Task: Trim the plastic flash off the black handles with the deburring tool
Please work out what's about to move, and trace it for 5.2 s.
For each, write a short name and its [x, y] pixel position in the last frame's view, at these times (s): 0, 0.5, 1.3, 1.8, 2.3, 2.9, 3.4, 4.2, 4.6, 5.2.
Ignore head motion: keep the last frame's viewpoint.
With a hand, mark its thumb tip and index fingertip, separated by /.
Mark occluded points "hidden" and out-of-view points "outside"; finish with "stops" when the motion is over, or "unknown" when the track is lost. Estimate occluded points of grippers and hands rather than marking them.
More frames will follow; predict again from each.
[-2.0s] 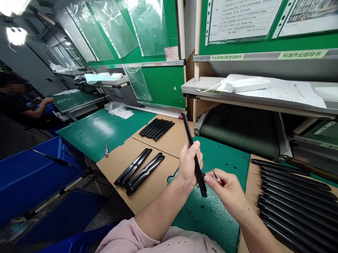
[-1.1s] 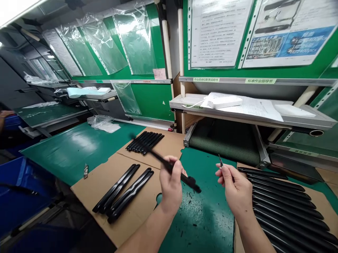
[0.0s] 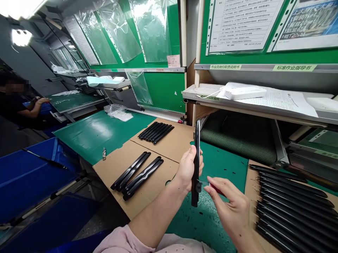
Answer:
black plastic handle: [196, 163] [204, 179] [195, 163] [198, 163] [206, 175] [206, 171] [208, 173] [192, 149] [189, 149] [198, 157]
pink-handled deburring tool: [213, 187] [232, 146] [228, 173] [222, 184] [230, 177] [225, 166] [230, 171] [214, 188] [211, 182] [214, 164]
left hand: [193, 143]/[200, 153] [207, 157]/[213, 170] [203, 167]/[200, 172] [205, 167]/[200, 175] [209, 179]/[201, 179] [210, 183]/[207, 180] [210, 176]/[204, 179] [190, 135]/[197, 137] [186, 134]/[195, 136] [196, 141]/[203, 143]
right hand: [210, 188]/[207, 180] [229, 145]/[228, 139] [225, 178]/[221, 181] [208, 199]/[228, 192] [214, 177]/[227, 183] [210, 170]/[221, 173] [217, 171]/[220, 182] [190, 198]/[203, 195] [208, 183]/[203, 175] [210, 166]/[209, 161]

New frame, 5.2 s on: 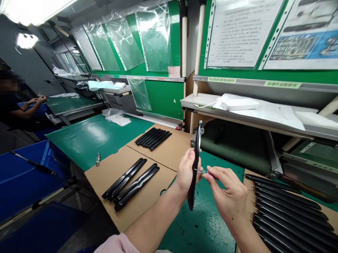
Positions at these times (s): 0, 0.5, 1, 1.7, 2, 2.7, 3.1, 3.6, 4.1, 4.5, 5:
black plastic handle: [195, 166] [202, 180] [205, 184] [179, 144] [169, 143] [177, 143] [188, 147] [191, 146] [188, 148] [183, 179] [197, 196]
pink-handled deburring tool: [210, 174] [241, 149] [247, 157] [221, 173] [214, 190] [217, 189] [221, 193] [223, 194] [229, 185] [252, 191] [231, 176]
left hand: [193, 149]/[200, 151] [202, 161]/[210, 165] [206, 170]/[213, 174] [187, 153]/[188, 143] [180, 158]/[180, 144] [184, 159]/[189, 146] [194, 174]/[200, 156] [196, 175]/[203, 157] [192, 168]/[193, 155] [183, 187]/[182, 182] [200, 209]/[204, 204]
right hand: [207, 175]/[206, 170] [234, 146]/[233, 142] [247, 143]/[234, 147] [217, 172]/[216, 169] [195, 188]/[197, 189] [196, 185]/[208, 197] [198, 186]/[212, 200] [200, 187]/[212, 201] [219, 188]/[230, 197] [239, 189]/[244, 198] [222, 166]/[218, 163]

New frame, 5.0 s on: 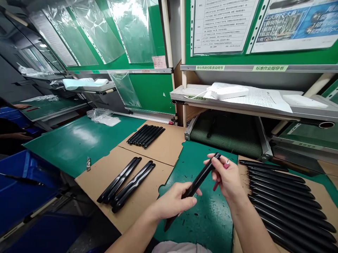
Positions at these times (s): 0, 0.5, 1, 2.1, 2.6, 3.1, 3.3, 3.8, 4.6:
black plastic handle: [192, 190] [213, 163] [205, 164] [194, 162] [197, 164] [197, 166] [198, 166] [167, 158] [158, 136]
pink-handled deburring tool: [225, 166] [239, 172] [235, 173] [210, 180] [214, 176] [218, 172] [220, 170] [179, 189] [212, 142]
left hand: [196, 202]/[200, 196] [173, 175]/[176, 173] [176, 175]/[182, 167] [181, 165]/[186, 160] [198, 171]/[201, 162] [188, 167]/[198, 165] [184, 176]/[189, 172] [173, 147]/[176, 148] [164, 137]/[162, 132]
right hand: [216, 157]/[212, 154] [242, 149]/[238, 152] [236, 151]/[232, 154] [209, 156]/[211, 163] unknown

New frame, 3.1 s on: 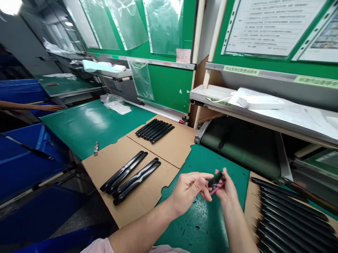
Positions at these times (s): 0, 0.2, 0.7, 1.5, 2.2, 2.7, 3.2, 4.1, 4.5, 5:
black plastic handle: [215, 180] [213, 180] [179, 163] [167, 133] [167, 136] stops
pink-handled deburring tool: [232, 188] [235, 187] [189, 200] [225, 151] [236, 171] [257, 211] [253, 217] [256, 223] [248, 213] [245, 217]
black plastic handle: hidden hidden hidden hidden hidden [204, 183] [197, 188] [214, 203] [204, 186] [202, 185]
left hand: [206, 181]/[215, 178] [197, 188]/[200, 182] [186, 151]/[188, 152] [173, 135]/[171, 130] [182, 140]/[187, 134] [228, 201]/[231, 186] [226, 208]/[220, 195] [228, 219]/[224, 213] [219, 196]/[218, 186] [216, 193]/[217, 187]

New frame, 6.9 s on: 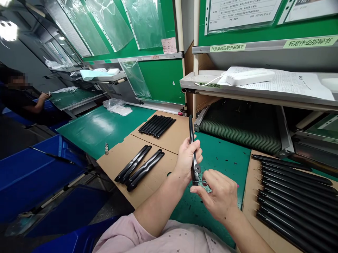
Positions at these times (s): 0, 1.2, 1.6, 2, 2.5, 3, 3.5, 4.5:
pink-handled deburring tool: [207, 183] [225, 156] [230, 159] [221, 158] [241, 156] [210, 175] [217, 162] [251, 124]
black plastic handle: [193, 151] [196, 156] [183, 146] [170, 169] [173, 149] [194, 155] [195, 155] [205, 173]
left hand: [203, 141]/[197, 138] [193, 138]/[199, 141] [198, 146]/[195, 151] [199, 152]/[199, 154] [195, 150]/[187, 141] [189, 137]/[200, 146] [192, 135]/[202, 145] [209, 163]/[213, 173]
right hand: [193, 186]/[207, 190] [220, 155]/[219, 154] [212, 159]/[214, 159] [217, 157]/[215, 152] [234, 153]/[235, 149] [193, 186]/[203, 179] [217, 164]/[207, 156] [250, 123]/[247, 117]

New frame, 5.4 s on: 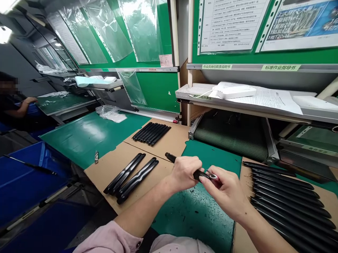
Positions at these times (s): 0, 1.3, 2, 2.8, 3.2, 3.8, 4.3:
pink-handled deburring tool: [213, 177] [213, 177] [214, 170] [206, 191] [203, 187] [205, 184] [219, 147]
black plastic handle: [190, 170] [197, 173] [197, 172] [181, 154] [182, 154] [185, 156] [195, 172]
left hand: [202, 168]/[195, 175] [201, 180]/[193, 181] [198, 180]/[194, 180] [175, 141]/[183, 142] [178, 139]/[186, 146] [181, 141]/[189, 149] [194, 153]/[203, 164]
right hand: [203, 177]/[216, 188] [203, 173]/[215, 181] [202, 174]/[216, 178] [195, 184]/[196, 193] [181, 201]/[200, 193] [199, 186]/[199, 181] [212, 145]/[213, 142]

